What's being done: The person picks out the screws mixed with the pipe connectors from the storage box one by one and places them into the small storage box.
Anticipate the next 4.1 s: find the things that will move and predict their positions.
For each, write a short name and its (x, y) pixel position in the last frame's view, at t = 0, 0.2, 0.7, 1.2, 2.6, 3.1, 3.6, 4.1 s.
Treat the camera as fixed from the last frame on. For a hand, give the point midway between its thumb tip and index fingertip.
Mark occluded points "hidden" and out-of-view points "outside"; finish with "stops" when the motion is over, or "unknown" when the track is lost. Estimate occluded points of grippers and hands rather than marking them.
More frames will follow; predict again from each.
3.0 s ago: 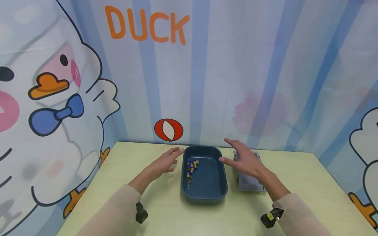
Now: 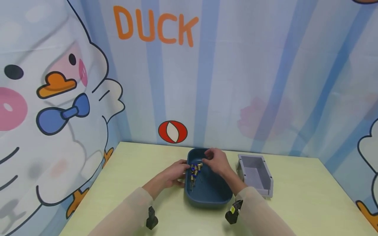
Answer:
right hand: (203, 154) (203, 155) (203, 156) (202, 158) (203, 161) (206, 163) (204, 166) (204, 167)

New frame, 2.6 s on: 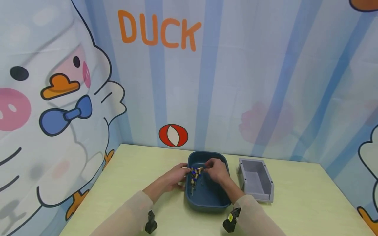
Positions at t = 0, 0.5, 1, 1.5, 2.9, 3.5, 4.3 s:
small dark screw: hidden hidden hidden hidden (204, 171) (207, 168) (217, 167)
right hand: (204, 164) (206, 166) (205, 169) (204, 171) (204, 168) (206, 164) (217, 164)

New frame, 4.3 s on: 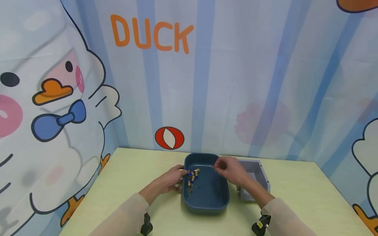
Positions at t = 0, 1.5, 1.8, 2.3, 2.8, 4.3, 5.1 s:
small dark screw: (214, 168) (231, 161) (237, 163) (243, 163) (247, 164) (244, 171) hidden
right hand: (213, 165) (230, 159) (234, 160) (240, 160) (243, 161) (240, 167) (240, 169)

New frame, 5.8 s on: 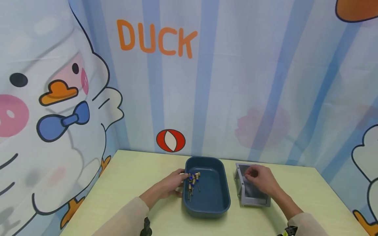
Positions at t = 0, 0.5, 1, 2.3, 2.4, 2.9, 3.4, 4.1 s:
right hand: (241, 171) (236, 167) (228, 165) (208, 165) (207, 166) (201, 166) (199, 167) (196, 169)

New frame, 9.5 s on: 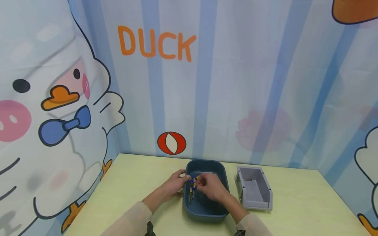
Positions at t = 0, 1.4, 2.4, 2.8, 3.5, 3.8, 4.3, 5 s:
small dark screw: hidden (216, 178) (225, 176) (232, 176) (239, 174) (241, 174) (246, 173) (247, 172)
right hand: (197, 180) (215, 175) (225, 173) (231, 173) (236, 171) (238, 170) (242, 169) (244, 170)

